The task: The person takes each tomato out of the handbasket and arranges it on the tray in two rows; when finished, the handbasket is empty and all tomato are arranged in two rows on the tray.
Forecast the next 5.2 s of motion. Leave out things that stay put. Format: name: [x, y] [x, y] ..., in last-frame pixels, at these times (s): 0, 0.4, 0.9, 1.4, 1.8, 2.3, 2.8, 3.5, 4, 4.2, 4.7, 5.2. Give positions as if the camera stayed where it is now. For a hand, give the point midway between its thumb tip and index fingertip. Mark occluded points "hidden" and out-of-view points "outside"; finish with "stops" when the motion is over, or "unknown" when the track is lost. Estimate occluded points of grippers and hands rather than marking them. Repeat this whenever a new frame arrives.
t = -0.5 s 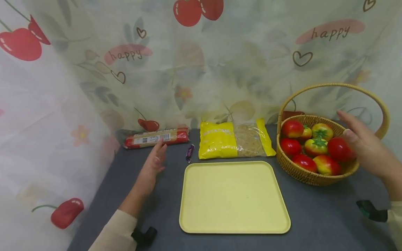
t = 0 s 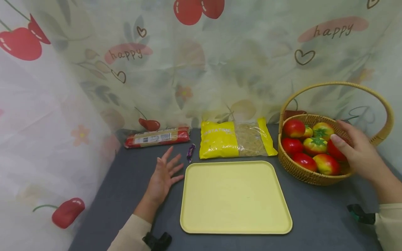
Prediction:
red and yellow tomato: [337, 148] [335, 146] [334, 144] [322, 144] [318, 145] [322, 144] [294, 147] [256, 160] [238, 161] [228, 163] [209, 165] [199, 166]
left hand: [169, 150] [176, 155] [184, 162] [186, 167] stops
right hand: [329, 128] [328, 141] [325, 140] [318, 141] [314, 143] [314, 142] [288, 147] [251, 159] [234, 160] [224, 162] [206, 163] [196, 164]

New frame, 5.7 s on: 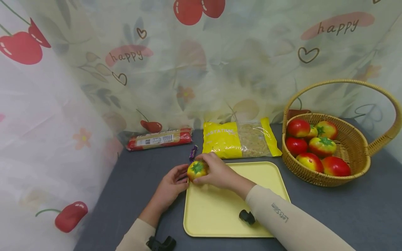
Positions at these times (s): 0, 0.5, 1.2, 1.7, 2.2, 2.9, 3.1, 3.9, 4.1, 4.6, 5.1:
red and yellow tomato: [310, 162] [310, 162] [310, 162] [310, 162] [310, 162] [310, 162] [310, 162] [307, 159] [307, 159] [307, 159] [307, 155]
right hand: [195, 168] [203, 160] [224, 153] [257, 142] [289, 131] [307, 136] [301, 141] [292, 154] [292, 155] [293, 154] [295, 144]

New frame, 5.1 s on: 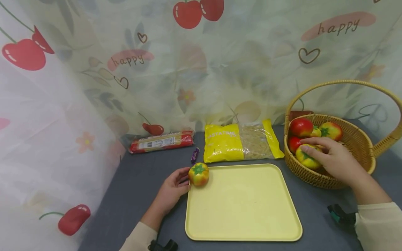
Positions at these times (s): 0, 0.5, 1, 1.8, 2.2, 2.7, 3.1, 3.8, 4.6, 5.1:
red and yellow tomato: [308, 156] [309, 153] [296, 149] [264, 161] [248, 165] [233, 168] [224, 171] [219, 172] stops
right hand: [297, 145] [301, 145] [290, 145] [259, 158] [243, 162] [229, 164] [220, 168] [215, 168] [234, 156] [266, 149]

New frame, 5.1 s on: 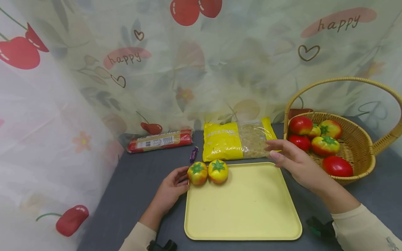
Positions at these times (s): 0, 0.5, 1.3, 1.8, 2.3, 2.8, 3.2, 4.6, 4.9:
red and yellow tomato: [338, 167] [338, 167] [338, 167] [324, 166] [321, 165] [323, 154] [324, 147] [268, 155] [259, 160]
right hand: [265, 148] [304, 134] [338, 127] [314, 142] [304, 161] [312, 146] [315, 141] [263, 151] [253, 155]

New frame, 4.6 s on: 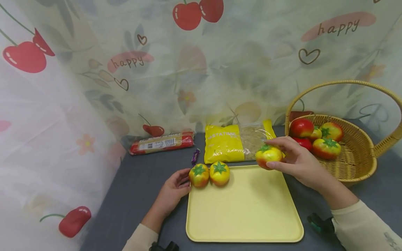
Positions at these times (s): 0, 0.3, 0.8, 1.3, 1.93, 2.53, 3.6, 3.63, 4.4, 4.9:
red and yellow tomato: [269, 157] [261, 161] [248, 164] [243, 170] stops
right hand: [264, 153] [254, 157] [243, 159] [238, 166] [236, 167] [238, 166] [254, 152] [256, 151] [300, 127] [326, 122]

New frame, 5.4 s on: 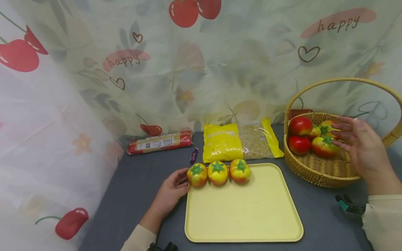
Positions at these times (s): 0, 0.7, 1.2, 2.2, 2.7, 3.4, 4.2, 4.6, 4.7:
red and yellow tomato: [325, 146] [325, 146] [325, 146] [325, 148] [326, 139] [322, 128] [286, 136] [275, 144] [272, 146]
right hand: [337, 120] [321, 129] [319, 138] [316, 142] [321, 133] [316, 123] [282, 136] [271, 142] [268, 144]

